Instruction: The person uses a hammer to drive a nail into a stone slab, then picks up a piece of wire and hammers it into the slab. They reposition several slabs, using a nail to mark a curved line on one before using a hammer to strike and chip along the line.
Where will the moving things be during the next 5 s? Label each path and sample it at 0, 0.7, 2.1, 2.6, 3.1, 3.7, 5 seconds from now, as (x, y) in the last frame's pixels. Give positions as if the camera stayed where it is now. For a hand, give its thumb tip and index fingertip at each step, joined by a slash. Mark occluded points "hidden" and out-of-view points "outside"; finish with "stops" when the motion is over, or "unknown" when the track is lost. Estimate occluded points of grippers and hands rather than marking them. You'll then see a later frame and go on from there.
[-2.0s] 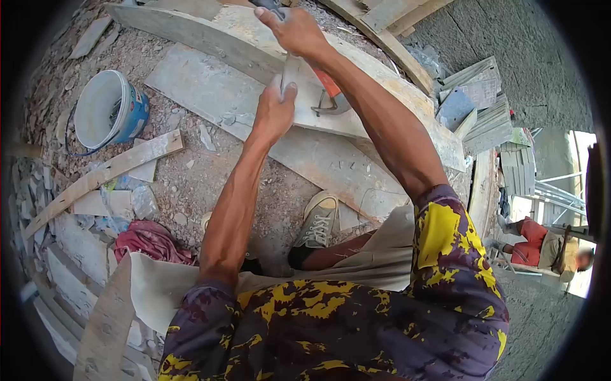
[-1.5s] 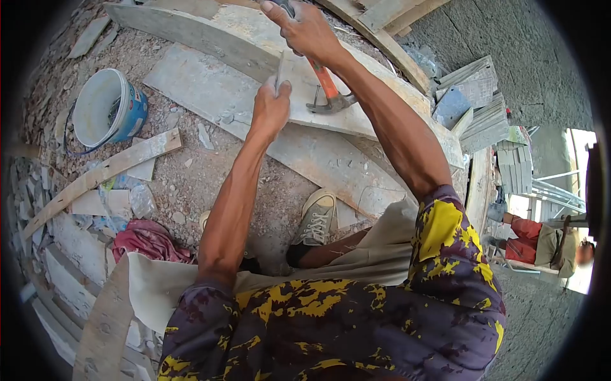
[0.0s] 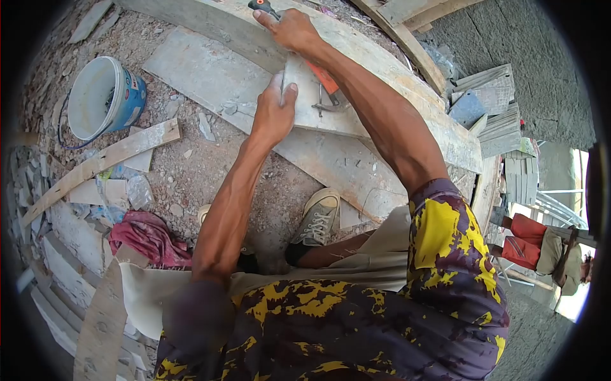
claw hammer with orange and black handle: (314, 69) (332, 49) (362, 77) (360, 78) (392, 78) (427, 138) (208, 169)
long bent nail: (320, 103) (320, 103) (320, 103) (320, 103) (320, 103) (326, 107) (124, 153)
short wide cement-stained board: (411, 119) (370, 106) (384, 111) (383, 109) (390, 109) (377, 97) (377, 97)
left hand: (293, 82)/(290, 72) (295, 83)/(292, 73) (300, 78)/(299, 79) (297, 78)/(301, 82) (296, 76)/(300, 77) (336, 85)/(324, 82) (124, 159)/(124, 157)
right hand: (250, 13)/(274, 29) outside (357, 6)/(357, 22) outside/(361, 21) (432, 28)/(419, 38) (462, 83)/(450, 96) (244, 175)/(240, 158)

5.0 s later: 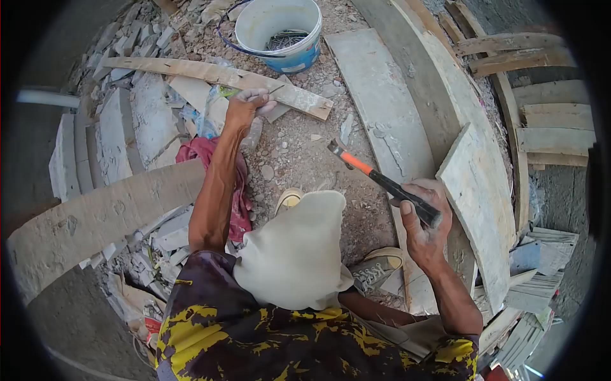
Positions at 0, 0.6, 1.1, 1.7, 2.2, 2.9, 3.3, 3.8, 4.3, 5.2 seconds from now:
claw hammer with orange and black handle: (372, 174) (346, 171) (333, 117) (334, 115) (315, 114) (327, 118) (323, 127) (318, 111) (319, 102) (315, 122)
long bent nail: (273, 90) (286, 90) (289, 94) (285, 94) (282, 95) (289, 93) (285, 94) stops
left hand: (265, 95)/(265, 94) (274, 94)/(272, 91) (276, 92)/(275, 89) (274, 93)/(273, 91) (273, 94)/(272, 90) (275, 87)/(272, 85) (272, 94)/(271, 90) (271, 96)/(271, 90) stops
right hand: (401, 203)/(405, 188) (347, 199)/(352, 202) (336, 152)/(342, 141) (334, 150)/(341, 140) (321, 145)/(328, 141) (334, 150)/(340, 149) (329, 156)/(337, 155) (323, 141)/(330, 136) (324, 138)/(333, 131) (328, 150)/(338, 146)

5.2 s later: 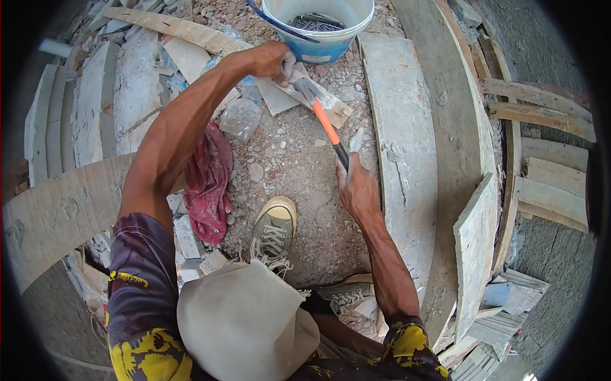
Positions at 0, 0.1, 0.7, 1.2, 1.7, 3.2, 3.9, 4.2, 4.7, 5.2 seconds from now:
claw hammer with orange and black handle: (329, 130) (336, 121) (348, 118) (328, 112) (336, 120) (328, 121) (329, 113) (332, 118) (369, 107) (380, 164)
left hand: (279, 85)/(284, 77) (280, 85)/(286, 77) (281, 85)/(284, 75) (277, 81)/(282, 70) (286, 84)/(285, 76) (280, 90)/(281, 75) (280, 81)/(283, 70) (280, 84)/(286, 71) (284, 83)/(284, 75) (274, 86)/(271, 79)
right hand: (338, 165)/(350, 163) (337, 165)/(349, 163) (350, 147)/(362, 148) (339, 150)/(352, 154) (349, 158)/(361, 160) (345, 157)/(357, 156) (341, 149)/(354, 151) (343, 154)/(357, 156) (361, 147)/(366, 156) (369, 195)/(371, 196)

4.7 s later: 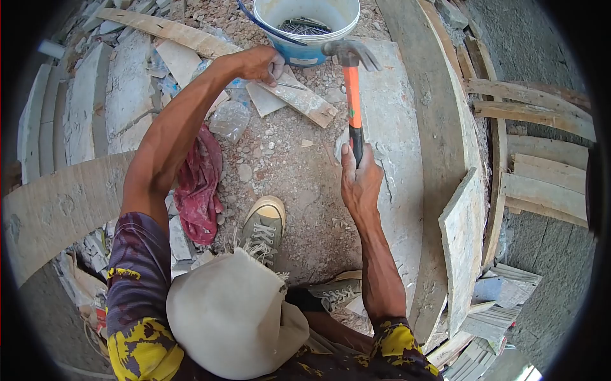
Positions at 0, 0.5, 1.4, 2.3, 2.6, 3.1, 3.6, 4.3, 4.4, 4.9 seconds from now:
claw hammer with orange and black handle: (354, 108) (366, 163) (367, 271) (366, 265) (366, 265) (366, 265) (366, 265) (366, 265) (365, 266) (352, 262)
short wide cement-stained board: (462, 245) (462, 245) (462, 245) (458, 259) (479, 228) (497, 226) (503, 238) (474, 196) stops
long grey wooden plank: (398, 171) (398, 171) (398, 171) (398, 171) (398, 171) (398, 171) (398, 171) (398, 171) (398, 171) (395, 226)
left hand: (273, 85)/(272, 78) (264, 88)/(261, 81) (465, 202)/(443, 189) (481, 231)/(461, 218) (518, 190)/(503, 187) (463, 101)/(443, 115) (373, 137)/(365, 140) (376, 146)/(357, 135) (388, 144)/(358, 133) (380, 140)/(369, 142)
right hand: (346, 144)/(351, 153) (355, 192)/(358, 193) (393, 297)/(395, 287) (448, 321)/(464, 313) (464, 327)/(474, 319) (509, 321)/(506, 316) (517, 293)/(519, 292) (447, 292)/(451, 283) (404, 293)/(411, 282) (391, 289)/(393, 288)

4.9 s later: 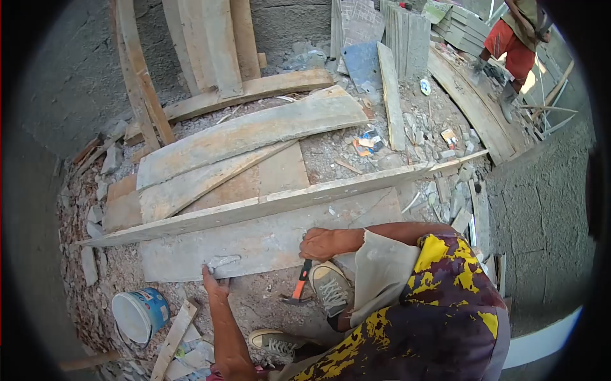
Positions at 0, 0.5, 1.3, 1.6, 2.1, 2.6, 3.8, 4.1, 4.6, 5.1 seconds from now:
claw hammer with orange and black handle: (302, 280) (278, 250) (231, 180) (193, 205) (120, 194) (126, 227) (165, 216) (198, 228) (177, 221) (255, 174)
long grey wooden plank: (267, 243) (238, 237) (241, 239) (236, 242) (218, 244) (218, 254) (228, 260) (224, 263) (229, 262) (236, 260)
long wooden plank with narrow end: (272, 204) (242, 197) (203, 232) (188, 246) (175, 252) stops
left hand: (201, 265)/(210, 264) (175, 245)/(184, 244) (190, 250)/(182, 256) (182, 248)/(178, 258) (186, 252)/(172, 253) (191, 257)/(178, 256) (193, 261)/(179, 257) (186, 257)/(173, 253) (198, 266)/(188, 261) (198, 263)/(185, 258)
right hand: (312, 259)/(314, 254) (317, 249)/(322, 232) (246, 206)/(268, 197) (202, 224)/(219, 216) (127, 240)/(132, 227) (134, 242)/(137, 232) (180, 237)/(184, 223) (202, 222)/(202, 211) (192, 233)/(200, 219) (257, 212)/(267, 199)

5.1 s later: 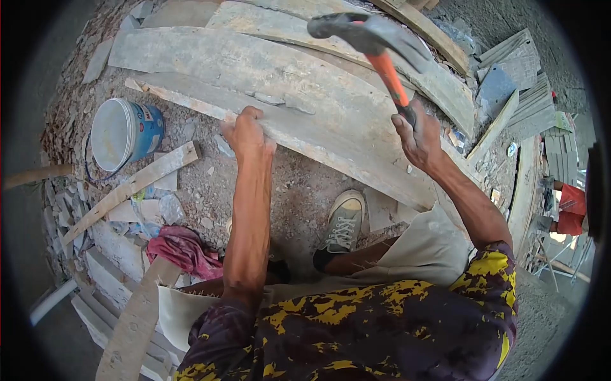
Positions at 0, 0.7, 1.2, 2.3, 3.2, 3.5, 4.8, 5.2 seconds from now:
claw hammer with orange and black handle: (391, 81) (263, 83) (211, 61) (390, 33) (524, 200) (495, 240) (450, 240) (455, 240)
long grey wooden plank: (301, 138) (287, 140) (271, 136) (334, 149) (362, 166) (367, 164) (419, 137) (445, 137)
left hand: (258, 112)/(239, 96) (263, 122)/(240, 104) (261, 112)/(232, 98) (297, 115)/(266, 88) (258, 112)/(254, 110) (258, 89)/(253, 86) outside unknown
right hand: (386, 118)/(397, 114) (284, 87)/(293, 78) (232, 63)/(246, 54) (406, 75)/(409, 79) (510, 222)/(508, 226) (481, 248)/(468, 254) (438, 249)/(436, 253) (441, 251)/(436, 255)

